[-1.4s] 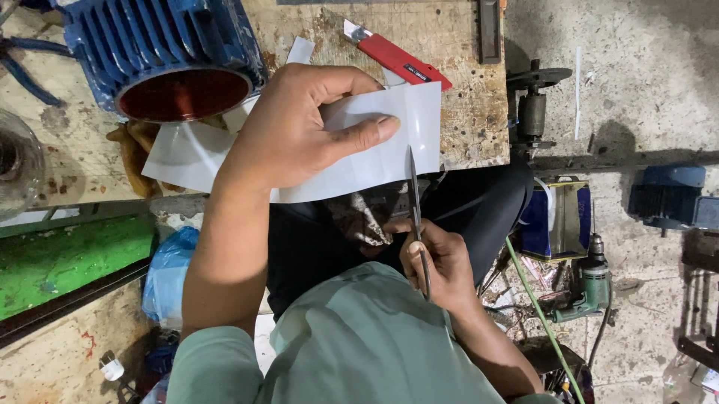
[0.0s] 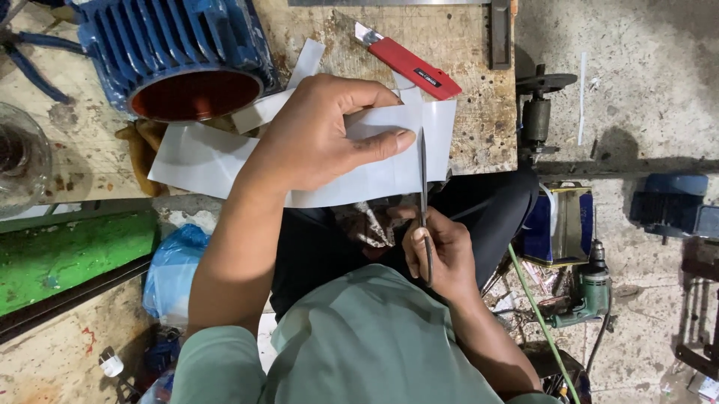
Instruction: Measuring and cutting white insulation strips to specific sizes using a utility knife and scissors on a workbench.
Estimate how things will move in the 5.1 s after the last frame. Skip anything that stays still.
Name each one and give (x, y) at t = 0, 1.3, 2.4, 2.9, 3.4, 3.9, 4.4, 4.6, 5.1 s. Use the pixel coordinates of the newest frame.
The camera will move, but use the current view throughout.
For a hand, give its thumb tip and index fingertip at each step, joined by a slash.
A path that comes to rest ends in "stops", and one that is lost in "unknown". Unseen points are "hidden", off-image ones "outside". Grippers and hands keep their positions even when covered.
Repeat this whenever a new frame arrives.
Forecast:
metal scissors: (424, 204) (419, 178) (440, 198) (425, 227) (426, 220) (424, 217) (428, 218) (425, 220) (423, 222)
large white insulation sheet: (331, 185) (324, 181) (331, 170) (350, 167) stops
left hand: (413, 141)/(395, 133) (408, 139)/(396, 129) (390, 126)/(376, 130) (405, 119)/(398, 112) (401, 117)/(393, 111) (402, 118)/(391, 114) (399, 117)/(391, 111) (395, 117)/(381, 115) (396, 118)/(373, 125)
right hand: (414, 228)/(396, 227) (409, 203)/(393, 200) (429, 220)/(412, 213) (418, 247)/(397, 241) (420, 242)/(398, 240) (419, 237)/(394, 237) (427, 241)/(397, 241) (422, 244)/(395, 242) (421, 247)/(394, 243)

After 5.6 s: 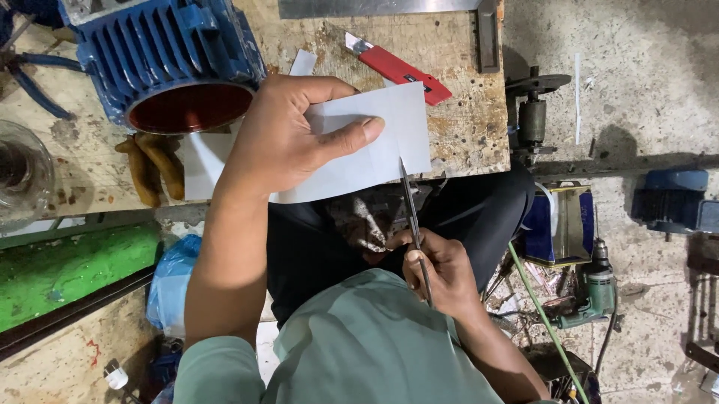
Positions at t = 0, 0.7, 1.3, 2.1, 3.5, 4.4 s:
metal scissors: (413, 224) (413, 219) (414, 210) (413, 204) (412, 182) (464, 160)
large white insulation sheet: (337, 172) (337, 180) (336, 185) (333, 189) (328, 189) (337, 184)
left hand: (380, 126)/(358, 133) (387, 135)/(367, 144) (391, 139)/(377, 139) (391, 148)/(382, 128) (388, 149)/(384, 118) (383, 151)/(373, 152)
right hand: (410, 251)/(390, 247) (409, 243)/(386, 236) (406, 233)/(393, 252) (405, 225)/(388, 216) (401, 203)/(393, 214) (420, 182)/(418, 192)

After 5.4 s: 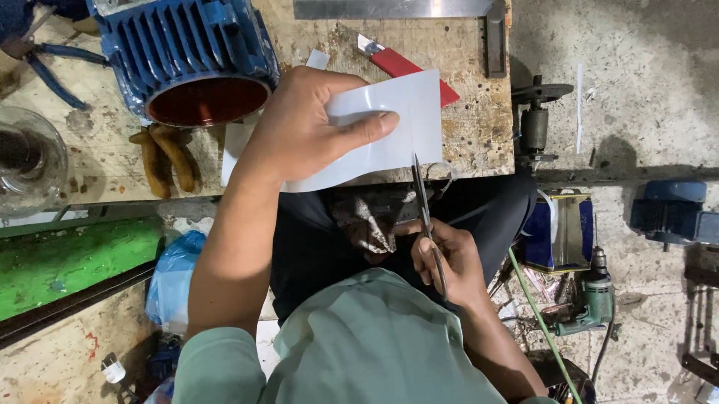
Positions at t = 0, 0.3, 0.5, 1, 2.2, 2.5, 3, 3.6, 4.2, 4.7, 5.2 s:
metal scissors: (425, 217) (426, 217) (425, 217) (424, 217) (423, 212) (422, 210) (425, 205) (426, 197) (427, 192) (427, 184) (413, 162)
large white insulation sheet: (348, 163) (350, 164) (351, 163) (351, 164) (348, 169) (349, 169) (353, 173) (357, 178) (354, 183) (353, 185) (345, 172)
left hand: (396, 119)/(371, 137) (401, 124)/(384, 133) (401, 122)/(335, 135) (398, 123)/(336, 137) (399, 131)/(371, 145) (399, 129)/(355, 146) (405, 133)/(377, 148) (412, 143)/(380, 155) (413, 148)/(349, 152) (412, 151)/(339, 145) (384, 138)/(374, 148)
right hand: (422, 239)/(398, 233) (424, 236)/(400, 234) (420, 237)/(396, 236) (421, 237)/(396, 240) (417, 233)/(394, 228) (415, 233)/(396, 228) (417, 227)/(397, 220) (417, 220)/(399, 211) (416, 215)/(401, 206) (415, 207)/(410, 229) (410, 180)/(396, 206)

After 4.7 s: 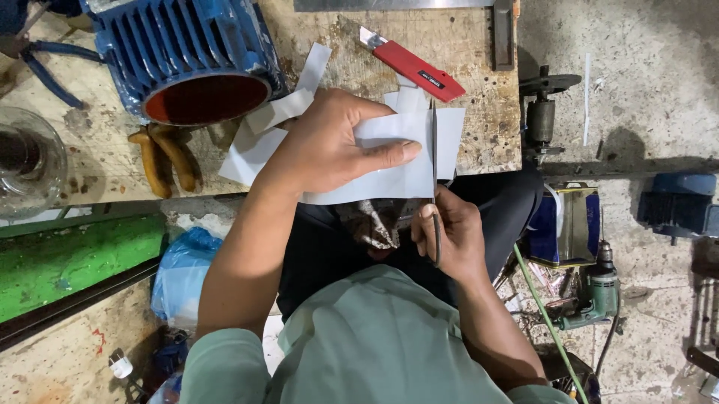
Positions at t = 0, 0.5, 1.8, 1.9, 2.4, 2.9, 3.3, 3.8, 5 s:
metal scissors: (435, 182) (420, 158) (449, 211) (442, 217) (437, 214) stops
large white insulation sheet: (359, 184) (351, 170) (353, 157) (356, 155) (354, 146) (362, 156) (361, 157) (361, 158) (367, 169)
left hand: (421, 149)/(345, 144) (391, 135)/(381, 146) (397, 107)/(382, 127) (399, 102)/(383, 125) (399, 89)/(331, 115) (409, 111)/(396, 115) (407, 114)/(392, 126) (407, 114)/(375, 136) (415, 126)/(398, 137)
right hand: (423, 205)/(417, 227) (417, 177)/(402, 204) (443, 234)/(425, 222) (439, 241)/(420, 231) (433, 247)/(411, 233) (435, 235)/(406, 232) (432, 240)/(405, 233) stops

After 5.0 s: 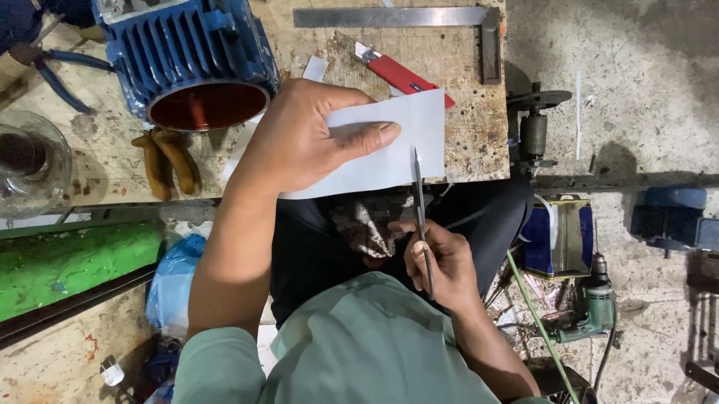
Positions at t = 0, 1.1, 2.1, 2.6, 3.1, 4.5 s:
metal scissors: (421, 218) (426, 209) (426, 210) (429, 206) (421, 185) (420, 221)
large white insulation sheet: (355, 171) (358, 183) (357, 190) (359, 192) (350, 189) (352, 164)
left hand: (399, 131)/(385, 142) (409, 144)/(346, 153) (411, 155)/(369, 170) (413, 157)/(362, 167) (404, 154)/(370, 167) (390, 133)/(350, 150)
right hand: (415, 243)/(394, 235) (415, 232)/(398, 218) (416, 235)/(398, 223) (419, 233)/(401, 222) (409, 208)/(401, 223) (415, 242)/(394, 238)

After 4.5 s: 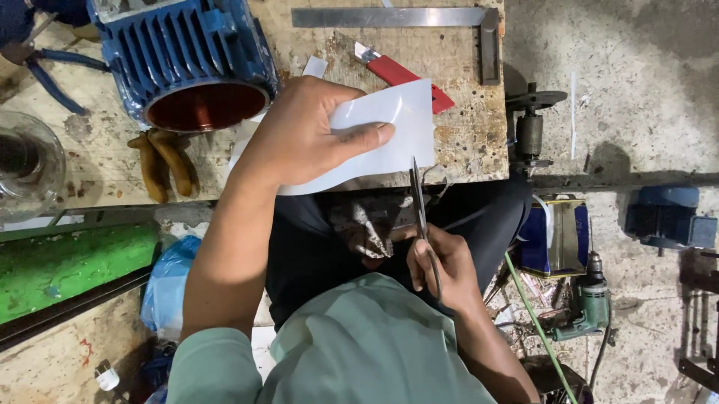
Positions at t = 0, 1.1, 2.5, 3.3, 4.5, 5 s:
metal scissors: (421, 221) (419, 223) (426, 216) (423, 207) (422, 181) (483, 164)
large white insulation sheet: (354, 164) (356, 168) (360, 188) (360, 189) (358, 188) (363, 148)
left hand: (392, 132)/(351, 150) (396, 135)/(349, 152) (409, 155)/(349, 162) (407, 161)/(357, 169) (407, 160)/(341, 152) (407, 172)/(387, 80)
right hand: (417, 242)/(395, 238) (415, 245)/(394, 243) (417, 237)/(396, 229) (412, 229)/(396, 220) (410, 201)/(406, 219) (432, 184)/(434, 187)

